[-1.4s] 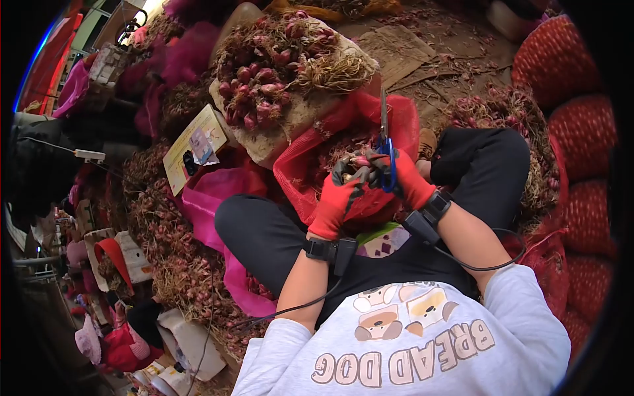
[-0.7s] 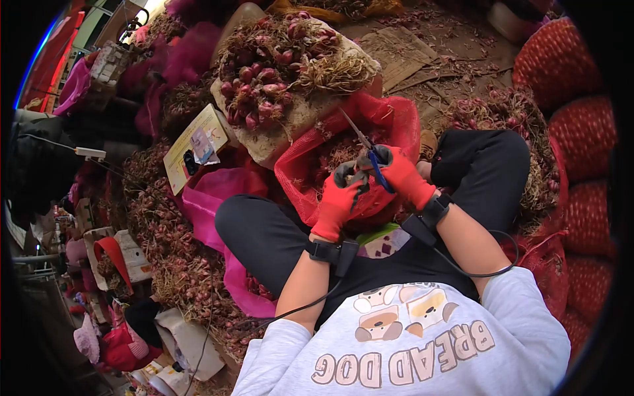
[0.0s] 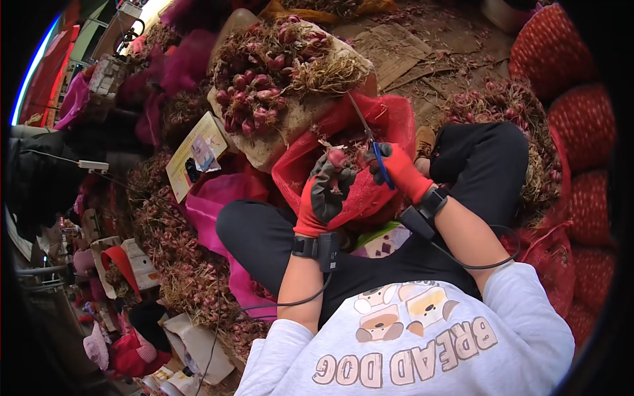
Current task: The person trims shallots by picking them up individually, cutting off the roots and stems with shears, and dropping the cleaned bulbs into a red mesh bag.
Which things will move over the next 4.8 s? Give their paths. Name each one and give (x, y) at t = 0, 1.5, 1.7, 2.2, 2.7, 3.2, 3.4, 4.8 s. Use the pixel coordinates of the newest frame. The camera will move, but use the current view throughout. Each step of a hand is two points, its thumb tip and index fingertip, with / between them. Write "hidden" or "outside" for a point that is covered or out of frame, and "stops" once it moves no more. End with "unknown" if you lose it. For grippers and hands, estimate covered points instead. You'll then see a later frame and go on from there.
blue-handled scissors: (373, 143) (370, 147) (368, 147) (365, 145) (359, 153) (360, 152) (353, 161) (349, 183)
small handful of red shallots: (337, 158) (354, 173) (350, 172) (343, 166) (355, 173) (354, 174) (355, 179) (351, 198)
left hand: (324, 167)/(335, 160) (347, 171)/(353, 166) (347, 173)/(350, 165) (337, 173)/(340, 155) (353, 183)/(357, 162) (353, 185)/(354, 163) (355, 189)/(357, 168) (354, 198)/(355, 192)
right hand: (367, 159)/(364, 156) (364, 169)/(363, 158) (363, 166)/(367, 152) (358, 164)/(356, 153) (361, 167)/(358, 150) (360, 172)/(359, 157) (359, 176)/(356, 161) (362, 186)/(358, 171)

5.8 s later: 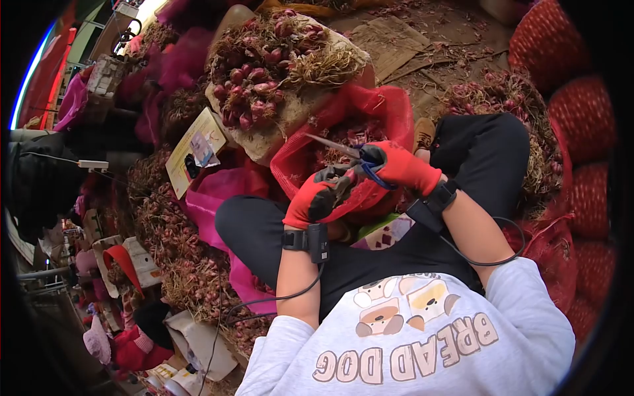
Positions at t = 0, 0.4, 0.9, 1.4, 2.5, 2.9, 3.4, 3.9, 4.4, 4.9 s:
blue-handled scissors: (358, 154) (363, 146) (354, 157) (374, 152) (373, 151) (385, 135) (376, 152) (374, 166) (381, 143) (382, 155)
small handful of red shallots: (346, 175) (347, 169) (351, 176) (318, 158) (353, 170) (348, 161) (324, 152) (359, 186) (366, 171) (327, 158)
left hand: (347, 177)/(354, 174) (348, 168)/(350, 161) (345, 180)/(350, 171) (317, 164)/(315, 147) (353, 172)/(357, 167) (343, 164)/(349, 159) (324, 156)/(323, 145) (346, 189)/(363, 181) (361, 170)/(366, 162) (324, 160)/(321, 144)
right hand: (364, 172)/(357, 158) (367, 159)/(366, 152) (362, 166)/(365, 154) (380, 174)/(391, 151) (369, 169)/(367, 162) (373, 150)/(372, 148) (377, 165)/(387, 154) (373, 185)/(370, 177) (371, 162)/(369, 161) (380, 171)/(394, 158)

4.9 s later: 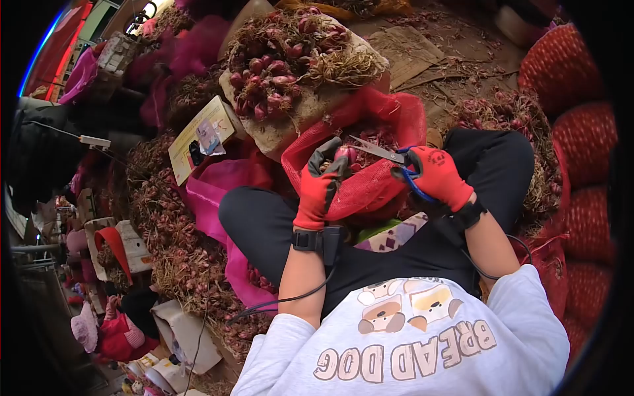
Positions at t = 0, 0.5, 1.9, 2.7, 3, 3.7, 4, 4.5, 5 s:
blue-handled scissors: (398, 158) (396, 159) (393, 148) (383, 157) (381, 147) (384, 152) (395, 142) (376, 149) (382, 160)
small handful of red shallots: (345, 155) (345, 156) (367, 170) (286, 194) (370, 161) (367, 169) (369, 170) (374, 182) (346, 163)
left hand: (343, 157)/(340, 141) (347, 162)/(340, 140) (354, 166)/(372, 166) (251, 188)/(277, 166) (342, 155)/(367, 142) (371, 182)/(375, 169) (363, 177)/(369, 167) (364, 181)/(375, 171) (338, 171)/(343, 157)
right hand: (395, 174)/(409, 163) (401, 172)/(407, 156) (384, 161)/(382, 157) (378, 169)/(373, 169) (376, 165)/(375, 155) (377, 165)/(375, 166) (386, 150)/(385, 150) (376, 162)/(376, 149) (380, 179)/(392, 159)

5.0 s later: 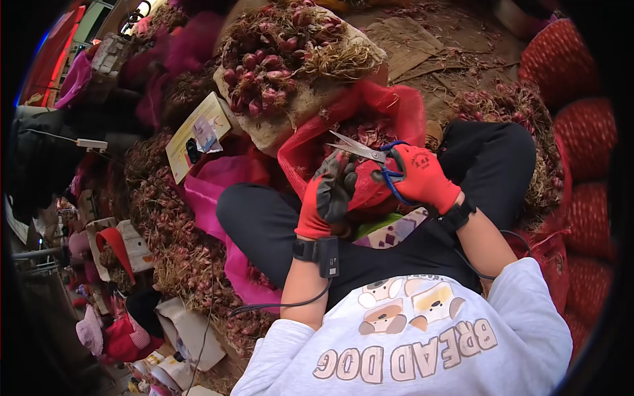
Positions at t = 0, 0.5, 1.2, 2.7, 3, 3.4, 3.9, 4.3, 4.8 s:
blue-handled scissors: (379, 156) (374, 165) (378, 162) (389, 144) (388, 144) (387, 147) (385, 147) (384, 147) (372, 153)
small handful of red shallots: (343, 159) (338, 159) (330, 154) (361, 163) (362, 164) (362, 165) (362, 160) (358, 162) (359, 174)
left hand: (335, 168)/(340, 154) (338, 163)/(346, 154) (332, 165)/(318, 142) (360, 180)/(358, 153) (363, 177)/(360, 154) (364, 175)/(360, 159) (353, 176)/(356, 156) (346, 168)/(349, 150) (342, 170)/(363, 163)
right hand: (378, 176)/(390, 156) (371, 183)/(390, 165) (378, 179)/(391, 165) (381, 160)/(376, 158) (376, 164)/(373, 160) (380, 166)/(377, 167) (376, 163)/(376, 160) (379, 164)/(377, 163) (373, 173)/(368, 158)

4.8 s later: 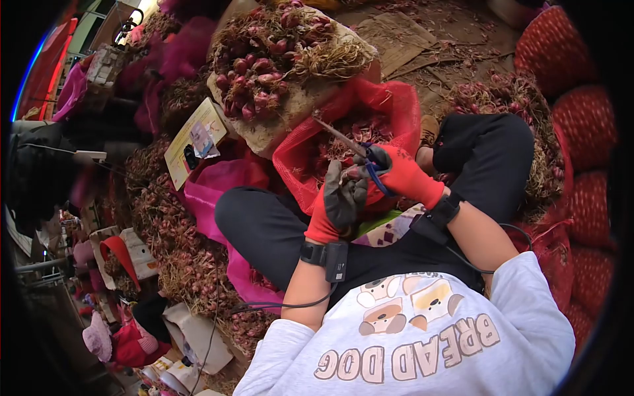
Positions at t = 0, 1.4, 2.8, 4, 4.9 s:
blue-handled scissors: (364, 152) (376, 180) (365, 149) (375, 128) (360, 142)
small handful of red shallots: (352, 173) (320, 169) (354, 170) (354, 152) (353, 159)
left hand: (335, 170)/(356, 162) (312, 163)/(319, 158) (361, 174)/(363, 170) (348, 159)/(351, 153) (345, 156)/(348, 157)
right hand: (366, 172)/(360, 158) (378, 195)/(385, 193) (363, 170)/(364, 162) (363, 137)/(361, 140) (359, 149)/(358, 146)

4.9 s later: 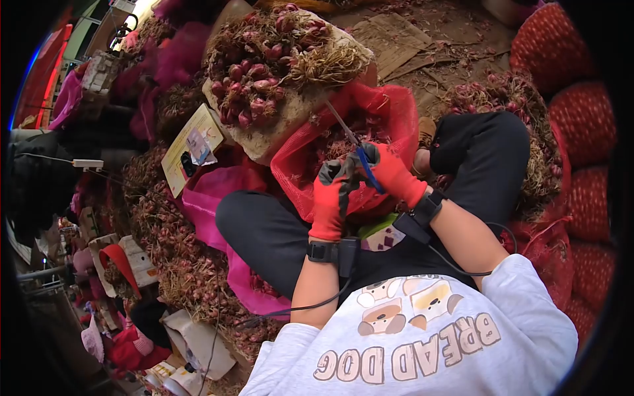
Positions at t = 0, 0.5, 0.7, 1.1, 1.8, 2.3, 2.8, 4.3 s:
blue-handled scissors: (359, 148) (370, 133) (370, 134) (374, 127) (353, 154) (344, 176) (365, 149) (361, 147)
small handful of red shallots: (352, 165) (350, 158) (352, 161) (338, 170) (349, 169) (342, 183) (352, 170) (345, 173)
left hand: (344, 163)/(346, 164) (331, 159)/(342, 148) (340, 162)/(348, 152) (322, 168)/(333, 157) (341, 171)/(343, 161) (343, 182)/(344, 169) (330, 167)/(336, 159) (347, 179)/(342, 163)
right hand: (357, 156)/(356, 153) (361, 149)/(359, 152) (359, 152)/(362, 156) (365, 145)/(367, 139) (354, 165)/(354, 154) (355, 173)/(353, 162) (355, 167)/(354, 162) (355, 171)/(353, 171)

